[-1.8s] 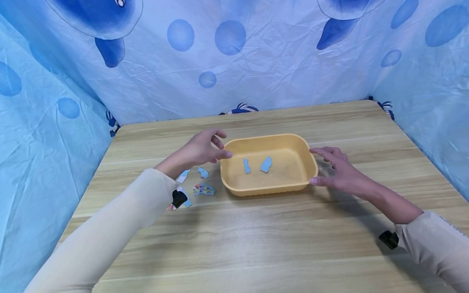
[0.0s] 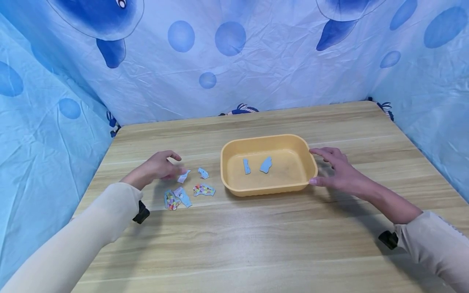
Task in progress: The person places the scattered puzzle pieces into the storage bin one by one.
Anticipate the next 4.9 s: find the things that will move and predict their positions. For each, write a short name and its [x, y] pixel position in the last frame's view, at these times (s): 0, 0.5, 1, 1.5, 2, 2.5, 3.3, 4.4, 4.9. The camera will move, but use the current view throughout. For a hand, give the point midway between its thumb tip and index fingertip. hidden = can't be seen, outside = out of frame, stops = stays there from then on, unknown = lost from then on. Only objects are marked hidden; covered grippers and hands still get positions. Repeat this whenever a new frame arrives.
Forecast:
blue and pale pink puzzle piece: [183, 177] [184, 174] [184, 175] [184, 174] [184, 174] [184, 174] [183, 173] [188, 167] [194, 159]
left hand: [177, 166] [176, 171] [179, 173] [180, 176] [179, 176] [179, 176] [178, 176] [182, 168] [189, 162]

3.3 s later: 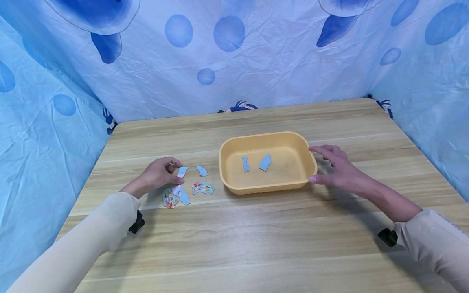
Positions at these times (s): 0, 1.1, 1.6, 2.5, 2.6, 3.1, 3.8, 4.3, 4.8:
blue and pale pink puzzle piece: [182, 172] [186, 165] [192, 158] [204, 147] [207, 145] [223, 137] [246, 132] [261, 133] [270, 140]
left hand: [177, 174] [180, 167] [187, 160] [199, 149] [201, 147] [219, 139] [242, 134] [258, 135] [266, 143]

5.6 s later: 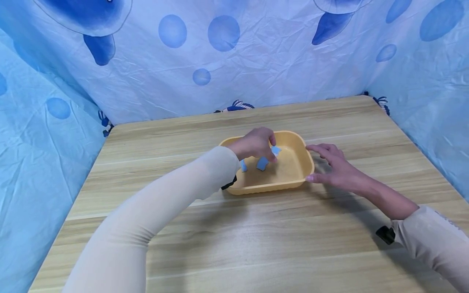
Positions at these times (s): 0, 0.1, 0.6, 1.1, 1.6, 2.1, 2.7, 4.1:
blue and pale pink puzzle piece: [276, 151] [276, 152] [279, 154] [278, 168] stops
left hand: [272, 154] [273, 154] [275, 156] [277, 156] [273, 151] [267, 149] [256, 149] [212, 148]

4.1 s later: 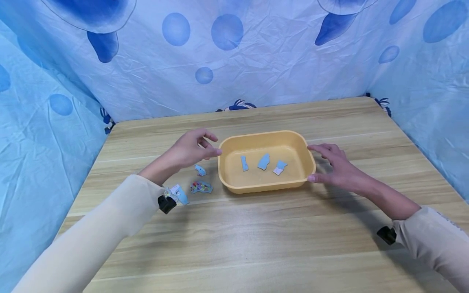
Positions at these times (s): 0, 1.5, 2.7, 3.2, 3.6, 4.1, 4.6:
left hand: [214, 147] [197, 170] [195, 172] [191, 175] [194, 173] stops

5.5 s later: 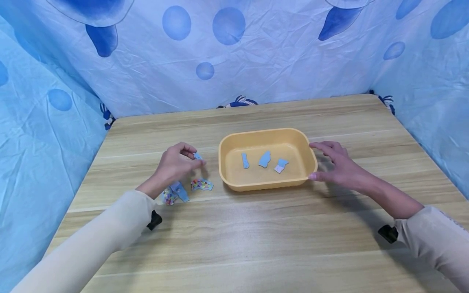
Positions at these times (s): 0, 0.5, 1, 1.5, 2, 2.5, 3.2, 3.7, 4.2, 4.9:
small blue puzzle piece: [198, 157] [203, 148] [222, 142] [239, 138] [254, 134] [269, 133] [285, 136] hidden hidden [299, 165]
left hand: [195, 158] [200, 149] [221, 143] [237, 139] [253, 136] [269, 137] [285, 141] [290, 150] [294, 158] [292, 152]

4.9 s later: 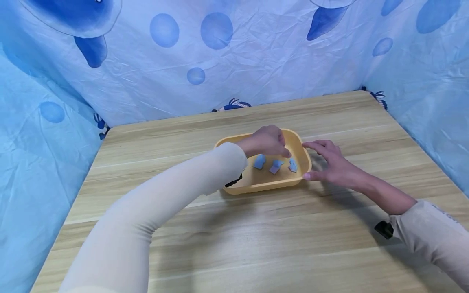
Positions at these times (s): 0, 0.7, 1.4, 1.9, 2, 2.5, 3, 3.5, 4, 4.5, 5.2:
left hand: [284, 152] [271, 145] [253, 139] [233, 137] [230, 137] [204, 147] [181, 161] [161, 180] [159, 189] [160, 195] [161, 200]

